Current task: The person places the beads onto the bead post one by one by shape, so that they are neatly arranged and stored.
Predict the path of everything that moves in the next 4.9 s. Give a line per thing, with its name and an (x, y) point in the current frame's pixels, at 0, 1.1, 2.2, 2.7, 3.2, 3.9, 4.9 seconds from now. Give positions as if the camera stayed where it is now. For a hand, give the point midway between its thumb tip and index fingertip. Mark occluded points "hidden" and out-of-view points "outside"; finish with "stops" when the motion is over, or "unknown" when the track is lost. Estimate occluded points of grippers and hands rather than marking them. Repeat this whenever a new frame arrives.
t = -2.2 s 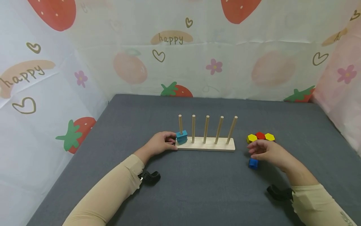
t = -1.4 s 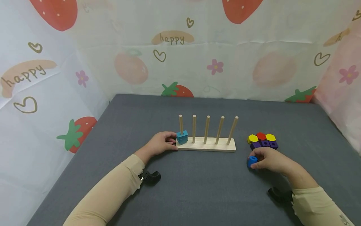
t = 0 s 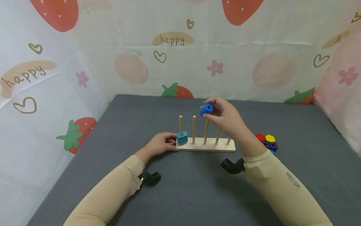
blue cylindrical bead: (206, 110) (195, 115) (195, 128) (195, 135) (194, 138) (194, 141) (194, 142)
right hand: (200, 111) (191, 113) (192, 128) (192, 135) (192, 136) (192, 135) (202, 110)

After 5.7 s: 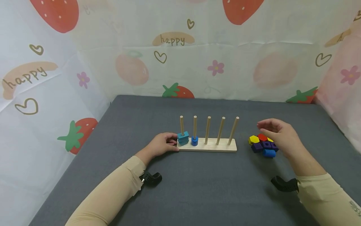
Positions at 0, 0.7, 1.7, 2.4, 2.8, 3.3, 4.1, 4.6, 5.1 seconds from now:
blue cylindrical bead: (270, 153) (270, 153) (265, 159) (260, 151) (255, 140) (240, 119) (206, 112) (198, 111) (195, 115)
right hand: (250, 126) (259, 144) (254, 157) (249, 150) (245, 138) (231, 120) (201, 114) (193, 112) (191, 113)

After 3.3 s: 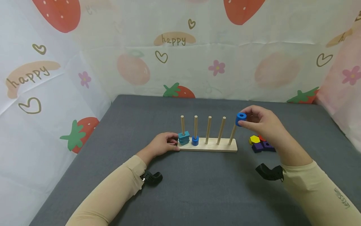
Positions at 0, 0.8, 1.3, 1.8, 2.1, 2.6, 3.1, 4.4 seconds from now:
blue cylindrical bead: (241, 119) (207, 112) (199, 111) (196, 115) (196, 117) (196, 120) (196, 125) (196, 135)
right hand: (232, 120) (201, 113) (193, 112) (191, 113) (193, 112) (192, 118) (192, 123) (192, 134)

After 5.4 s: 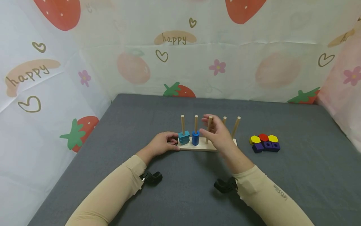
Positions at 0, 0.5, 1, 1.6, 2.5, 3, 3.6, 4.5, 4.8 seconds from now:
purple cube bead: (275, 146) (275, 146) (275, 146) (275, 146) (275, 146) (275, 147) (276, 148) (272, 132) (265, 122)
right hand: (198, 122) (204, 119) (223, 115) (260, 123) (267, 140) (264, 143) (264, 144) (262, 130) (257, 121)

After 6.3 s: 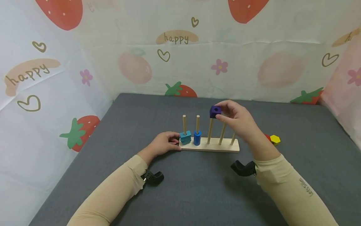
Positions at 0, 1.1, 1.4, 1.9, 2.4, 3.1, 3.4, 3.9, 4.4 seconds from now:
purple cube bead: (215, 112) (212, 123) (211, 128) (210, 136) (209, 139) (209, 142) stops
right hand: (211, 112) (210, 118) (209, 123) (207, 133) (207, 137) (207, 135) (210, 127) (217, 117) (238, 115)

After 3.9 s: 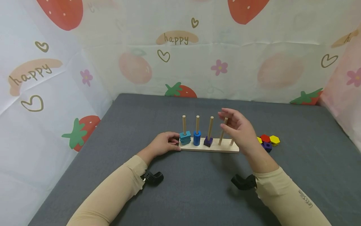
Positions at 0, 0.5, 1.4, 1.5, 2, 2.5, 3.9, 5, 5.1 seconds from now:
purple cube bead: (268, 147) (268, 147) (268, 147) (268, 147) (268, 147) (268, 148) (260, 122) (218, 112) (216, 112)
right hand: (216, 117) (237, 115) (262, 132) (263, 134) (260, 139) (256, 144) (253, 122) (214, 112) (212, 112)

